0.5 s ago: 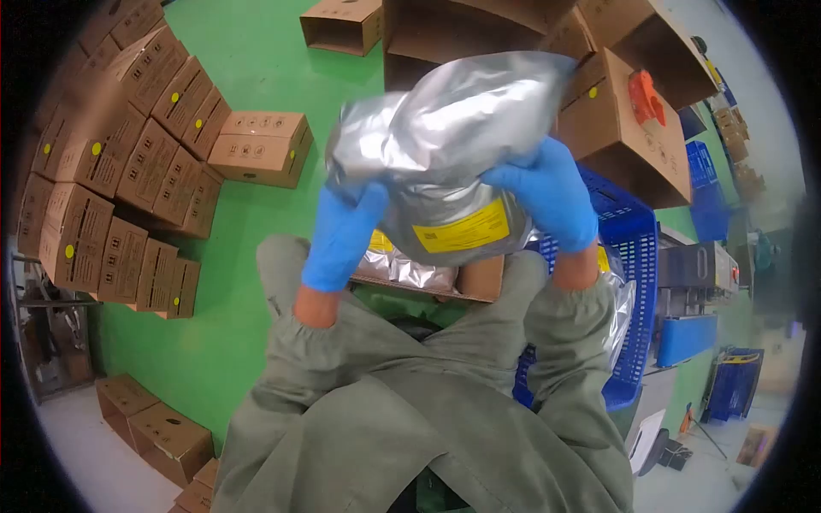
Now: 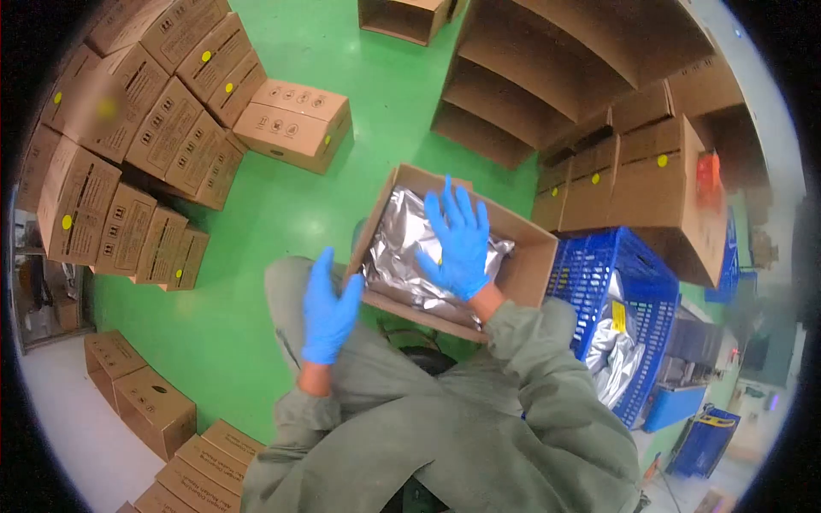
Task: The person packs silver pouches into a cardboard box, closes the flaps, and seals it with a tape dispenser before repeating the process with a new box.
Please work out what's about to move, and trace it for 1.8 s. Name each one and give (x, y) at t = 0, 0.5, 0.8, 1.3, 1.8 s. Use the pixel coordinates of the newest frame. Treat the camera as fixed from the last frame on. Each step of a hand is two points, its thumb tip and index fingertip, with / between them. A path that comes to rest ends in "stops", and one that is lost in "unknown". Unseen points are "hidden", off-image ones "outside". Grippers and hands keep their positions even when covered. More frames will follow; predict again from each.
left hand: (348, 274)/(331, 255) (395, 164)/(386, 161) (439, 241)/(424, 197) (424, 294)/(427, 224) (416, 231)/(380, 192)
right hand: (413, 251)/(426, 205) (446, 286)/(448, 266) (450, 253)/(454, 257) (533, 222)/(534, 210) (456, 251)/(469, 227)

